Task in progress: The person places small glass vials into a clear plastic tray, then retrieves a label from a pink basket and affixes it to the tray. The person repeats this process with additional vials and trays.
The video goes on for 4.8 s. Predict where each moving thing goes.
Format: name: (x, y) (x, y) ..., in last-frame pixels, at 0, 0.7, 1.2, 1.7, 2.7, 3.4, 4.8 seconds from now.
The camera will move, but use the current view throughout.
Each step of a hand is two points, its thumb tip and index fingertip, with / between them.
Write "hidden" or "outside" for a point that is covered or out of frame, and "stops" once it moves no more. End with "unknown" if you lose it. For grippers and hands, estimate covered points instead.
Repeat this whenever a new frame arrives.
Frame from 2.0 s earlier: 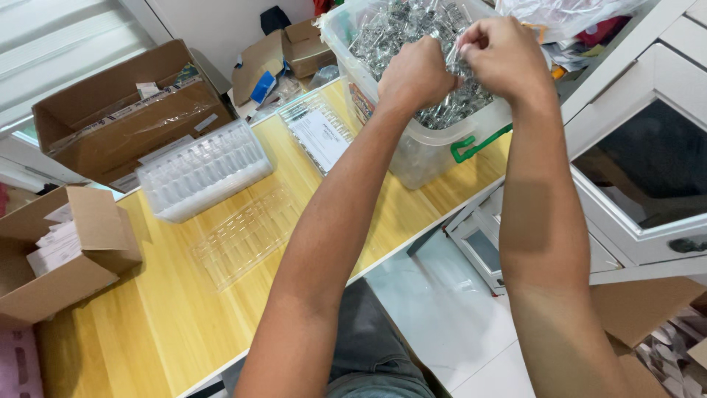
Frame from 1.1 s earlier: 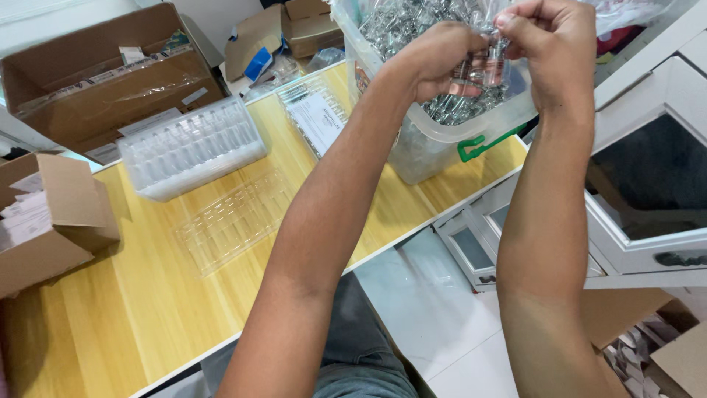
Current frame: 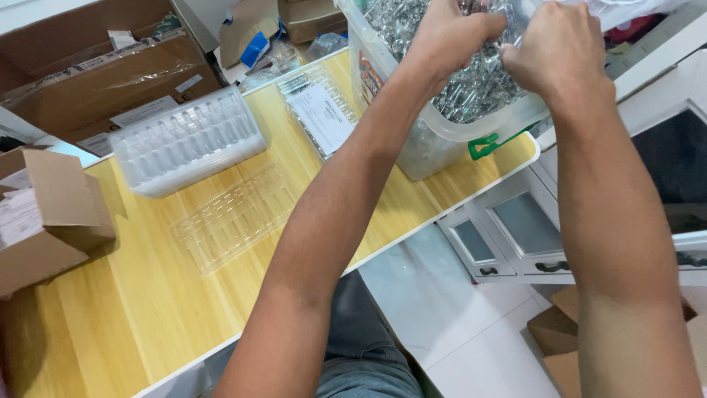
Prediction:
bunch of small glass vials: (486, 13) (487, 14) (488, 16) (486, 14) (349, 113) (203, 206) (167, 214)
left hand: (497, 27)/(489, 30) (501, 26)/(488, 20) (509, 27)/(496, 16) (507, 27)/(495, 21) (327, 86)/(357, 85) (200, 198)/(203, 194) (175, 205)/(174, 203)
right hand: (503, 45)/(533, 9) (499, 47)/(516, 43) (503, 55)/(511, 37) (520, 29)/(529, 22) (354, 67)/(354, 62) (179, 170)/(186, 148) (221, 252)/(205, 253)

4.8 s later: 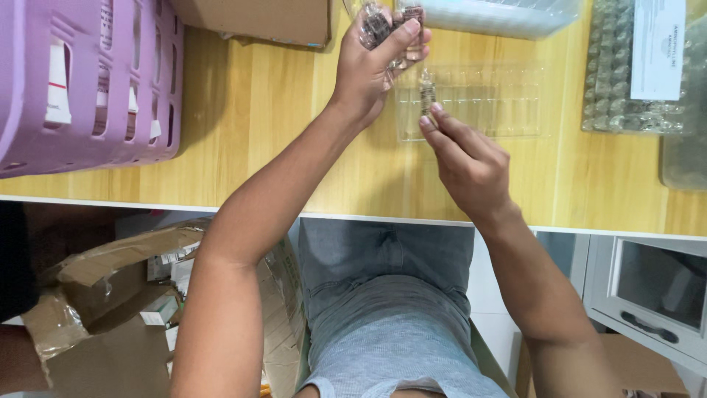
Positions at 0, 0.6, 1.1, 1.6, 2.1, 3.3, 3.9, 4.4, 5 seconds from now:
bunch of small glass vials: (389, 29) (402, 32) (406, 34) (418, 48) (398, 45) (418, 65) (406, 55) (407, 58) (451, 104)
small glass vial: (428, 95) (404, 106) (416, 128) stops
small glass vial: hidden hidden hidden (455, 50) (431, 115) (437, 128) stops
small glass vial: hidden hidden hidden hidden hidden (460, 68) (450, 117) (440, 123) (449, 126)
left hand: (410, 24)/(404, 19) (428, 39)/(417, 34) (428, 41)/(420, 32) (443, 63)/(435, 49) (424, 49)/(411, 50) (445, 78)/(456, 56) (440, 53)/(434, 41) (443, 59)/(438, 48) (460, 105)/(466, 121)
right hand: (435, 127)/(424, 119) (411, 137)/(403, 130) (429, 121)/(427, 106) (453, 92)/(451, 67) (431, 141)/(432, 130) (455, 114)/(456, 94) (450, 141)/(444, 130) (444, 152)/(436, 141) (445, 135)/(471, 105)

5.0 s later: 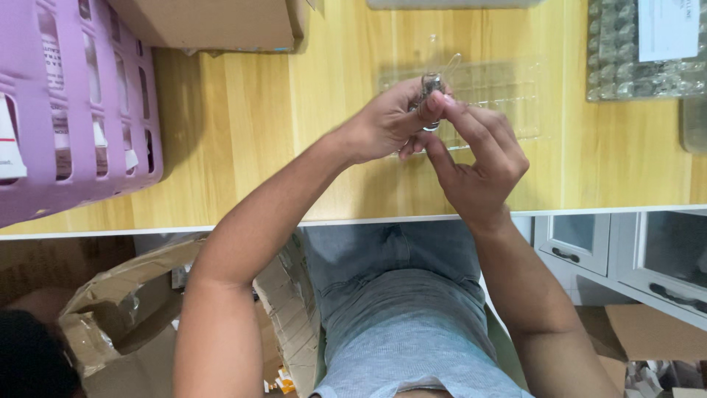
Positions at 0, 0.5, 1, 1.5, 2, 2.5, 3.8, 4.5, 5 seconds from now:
bunch of small glass vials: (426, 97) (411, 81) (407, 78) (377, 49) (387, 57) (424, 110) (402, 110) hidden hidden
small glass vial: (432, 105) (441, 107) (446, 100) (438, 117) (437, 121) hidden (435, 130) stops
small glass vial: hidden hidden hidden hidden hidden (433, 95) (453, 94) (461, 107) (454, 116)
small glass vial: hidden hidden hidden hidden hidden hidden hidden (388, 103) (381, 83)
left hand: (434, 100)/(446, 112) (443, 94)/(444, 89) (442, 93)/(448, 82) (403, 42)/(410, 32) (396, 39)/(410, 40) (439, 93)/(454, 93) (440, 85)/(466, 72) (408, 49)/(428, 26) (409, 58)/(422, 31)
right hand: (424, 132)/(445, 99) (440, 132)/(457, 117) (443, 133)/(455, 122) (446, 141)/(445, 128) (444, 144)/(439, 136) (435, 130)/(449, 111) (446, 126)/(474, 106) (467, 131)/(466, 122) (461, 146)/(452, 134)

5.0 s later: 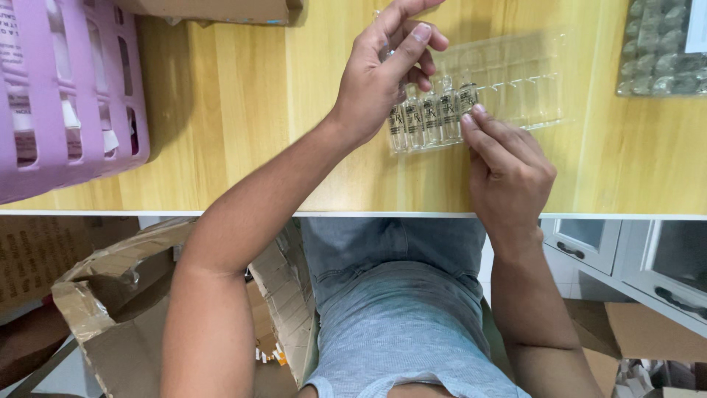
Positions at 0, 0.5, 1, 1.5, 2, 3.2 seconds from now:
small glass vial: (391, 61) (404, 95) (468, 102) (476, 107) (479, 98) (491, 103)
left hand: (423, 33)/(440, 2) (405, 36)/(460, 36) (451, 88)/(485, 63) (459, 84)/(481, 69) (463, 130)/(447, 49) (462, 128)/(474, 71)
right hand: (473, 134)/(465, 120) (427, 145)/(443, 117) (470, 136)/(484, 105) (470, 143)/(498, 116) (480, 132)/(487, 115) (493, 131)/(494, 115)

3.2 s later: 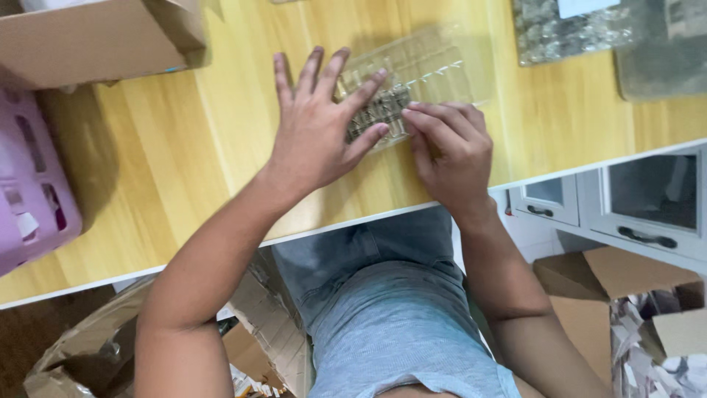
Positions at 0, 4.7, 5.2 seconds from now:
clear plastic vial tray: (407, 88) (497, 148) (497, 148)
small glass vial: (403, 99) hidden (648, 226)
bunch of small glass vials: hidden (458, 79) outside
left hand: (386, 128)/(383, 73) (480, 59)/(491, 54) outside

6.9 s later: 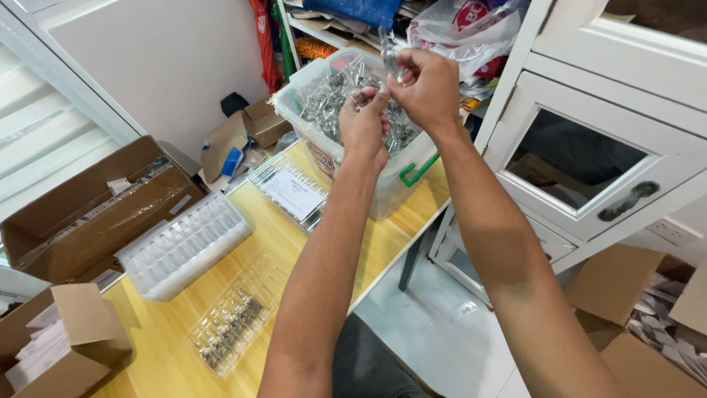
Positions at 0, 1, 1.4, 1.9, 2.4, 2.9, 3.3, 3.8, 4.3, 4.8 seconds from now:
clear plastic vial tray: (237, 315) (237, 315) (237, 315) (237, 315) (237, 315) (237, 315) (237, 315) (237, 315) (237, 315) (208, 295)
bunch of small glass vials: (365, 102) (398, 94) (318, 162) (248, 260) (241, 282) (238, 289) (239, 290) (247, 292) (240, 298) (248, 296)
small glass vial: (390, 61) (435, 55) (347, 142) (268, 252) (289, 269) (287, 278) (287, 279) (271, 283) stops
small glass vial: hidden hidden hidden hidden hidden hidden hidden hidden (250, 284) (271, 270)
left hand: (386, 88)/(377, 92) (418, 93)/(414, 84) (336, 160)/(334, 148) (258, 252)/(262, 241) (256, 278)/(254, 268) (253, 281)/(244, 270) (254, 281)/(243, 270) (256, 287)/(257, 281) (260, 284)/(254, 285) (281, 298)/(258, 287)
right hand: (390, 73)/(397, 54) (452, 59)/(447, 51) (355, 164)/(366, 140) (268, 271)/(257, 246) (298, 284)/(286, 271) (299, 293)/(287, 280) (297, 291)/(288, 283) (265, 306)/(256, 279) (251, 303)/(234, 278) (279, 280)/(258, 266)

